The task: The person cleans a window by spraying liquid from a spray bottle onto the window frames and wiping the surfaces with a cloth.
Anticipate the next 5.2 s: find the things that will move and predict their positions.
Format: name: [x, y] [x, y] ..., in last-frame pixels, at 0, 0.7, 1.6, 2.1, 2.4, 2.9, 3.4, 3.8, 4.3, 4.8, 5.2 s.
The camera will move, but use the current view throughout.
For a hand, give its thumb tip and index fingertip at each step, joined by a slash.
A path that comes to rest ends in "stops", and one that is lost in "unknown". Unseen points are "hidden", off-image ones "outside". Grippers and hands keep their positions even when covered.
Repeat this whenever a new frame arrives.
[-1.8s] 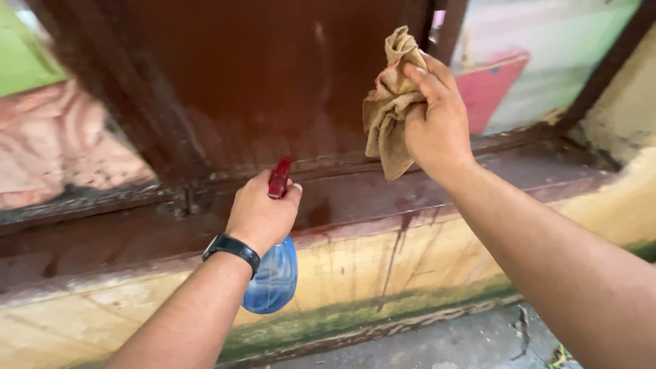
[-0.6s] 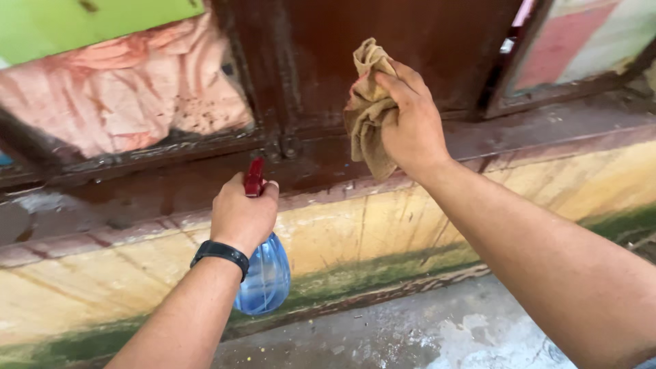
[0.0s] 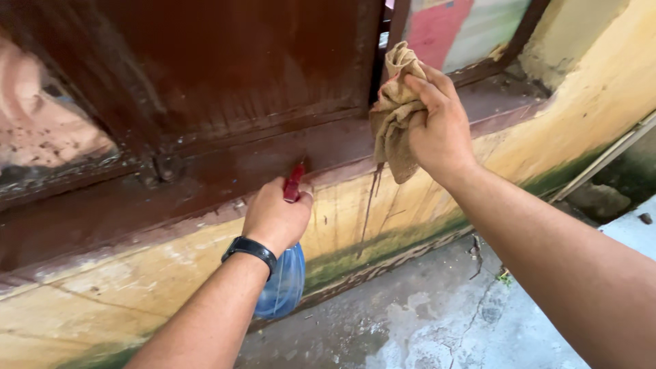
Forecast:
blue spray bottle with red nozzle: [282, 264] [193, 320] [54, 237] [57, 204] [49, 199] outside stops
tan cleaning cloth: [397, 111] [273, 126] [206, 141] [188, 142] [164, 130] [142, 142] [133, 91] [133, 4] outside outside outside
left hand: [304, 189]/[292, 196] [198, 232]/[186, 236] [71, 165]/[62, 161] [67, 146]/[58, 148] [70, 146]/[54, 141] [62, 182]/outside [10, 99]/outside [9, 8]/outside outside outside outside
right hand: [426, 113]/[409, 77] [298, 125]/[272, 96] [235, 139]/[207, 109] [217, 143]/[188, 113] [196, 131]/[164, 101] [175, 143]/[141, 112] [170, 94]/[129, 53] [172, 4]/outside outside [121, 3]/outside outside

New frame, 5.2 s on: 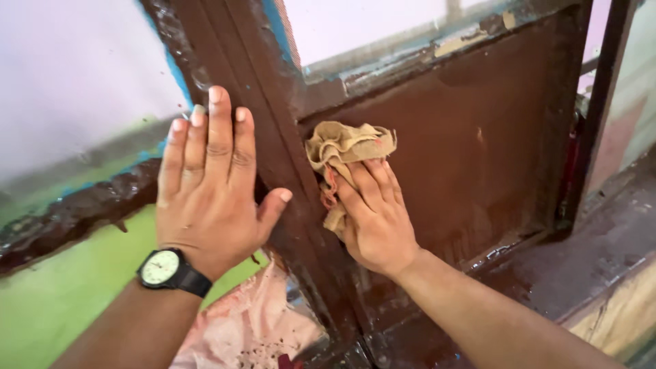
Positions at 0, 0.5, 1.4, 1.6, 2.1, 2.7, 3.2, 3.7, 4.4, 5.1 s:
tan cleaning cloth: [343, 162] [342, 152] [337, 94] [331, 115] [330, 114] [327, 97] [329, 102] [334, 110] [328, 107] [342, 138]
left hand: [284, 190]/[240, 112] [258, 169]/[244, 107] [264, 166]/[247, 102] [262, 165]/[249, 99] [259, 160]/[249, 95] [260, 159]/[251, 94] [258, 165]/[249, 99] [260, 164]/[249, 100] [264, 162]/[247, 95] [265, 161]/[244, 96]
right hand: [349, 210]/[336, 174] [361, 192]/[338, 155] [357, 119]/[326, 83] [331, 158]/[313, 122] [349, 133]/[319, 118] [345, 139]/[317, 110] [348, 142]/[315, 117] [352, 155]/[320, 127] [349, 148]/[320, 125] [352, 172]/[329, 145]

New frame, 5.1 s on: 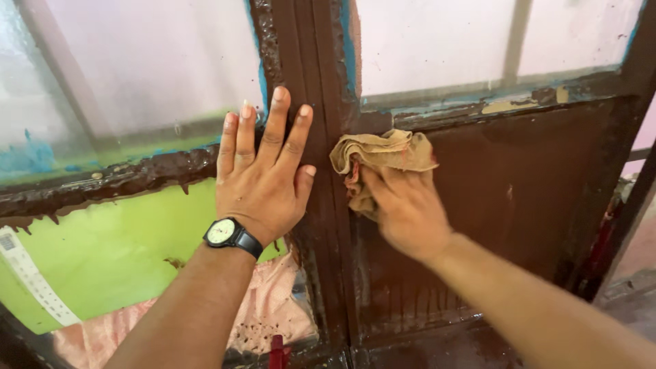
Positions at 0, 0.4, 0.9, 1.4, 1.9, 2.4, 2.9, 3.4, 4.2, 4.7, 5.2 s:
tan cleaning cloth: [379, 164] [388, 162] [387, 182] [412, 192] [467, 161] [489, 153] [472, 175] [500, 163] [488, 166] [485, 157] [473, 182]
left hand: [308, 168]/[307, 111] [308, 171]/[304, 112] [304, 175]/[301, 117] [315, 184]/[320, 120] [384, 175]/[378, 114] [431, 167]/[431, 107] [426, 166]/[432, 106] [432, 167]/[439, 107] [437, 162]/[440, 94] [444, 166]/[430, 94] [447, 167]/[426, 90]
right hand: [381, 196]/[366, 168] [388, 200]/[377, 169] [390, 218]/[377, 184] [415, 229]/[397, 192] [451, 185]/[455, 148] [459, 187]/[475, 147] [466, 204]/[459, 174] [497, 185]/[481, 154] [480, 204]/[478, 175] [497, 185]/[478, 163] [498, 213]/[483, 207]

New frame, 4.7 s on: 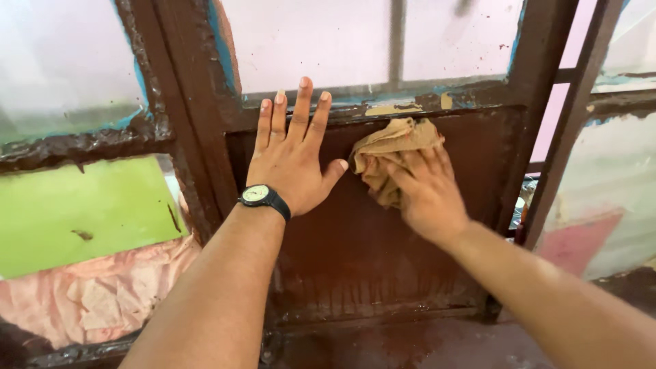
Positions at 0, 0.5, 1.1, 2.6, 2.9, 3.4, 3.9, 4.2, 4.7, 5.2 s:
tan cleaning cloth: [394, 156] [387, 180] [438, 140] [472, 97] [453, 111] [410, 88] [385, 118] [368, 111] [327, 117] [314, 108]
left hand: [340, 162]/[323, 92] [344, 163]/[317, 88] [348, 164]/[316, 90] [350, 174]/[310, 94] [352, 173]/[310, 89] [347, 175]/[314, 90] [332, 168]/[298, 95] [293, 156]/[268, 87] [257, 150]/[255, 88] [256, 138]/[241, 81]
right hand: [405, 184]/[386, 161] [407, 211]/[395, 205] [452, 157]/[435, 138] [470, 113]/[462, 78] [446, 121]/[425, 104] [407, 111]/[390, 90] [378, 157]/[364, 124] [377, 136]/[352, 114] [339, 128]/[312, 106] [317, 125]/[310, 81]

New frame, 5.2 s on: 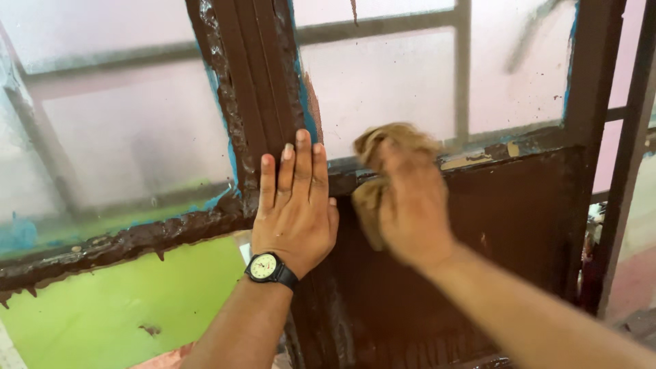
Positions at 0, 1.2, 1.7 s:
tan cleaning cloth: [390, 169] [347, 189] [352, 193]
left hand: [329, 203]/[316, 151] [304, 196]/[286, 143] [304, 204]/[291, 148]
right hand: [390, 184]/[387, 144] [334, 224]/[323, 190] [352, 229]/[329, 192]

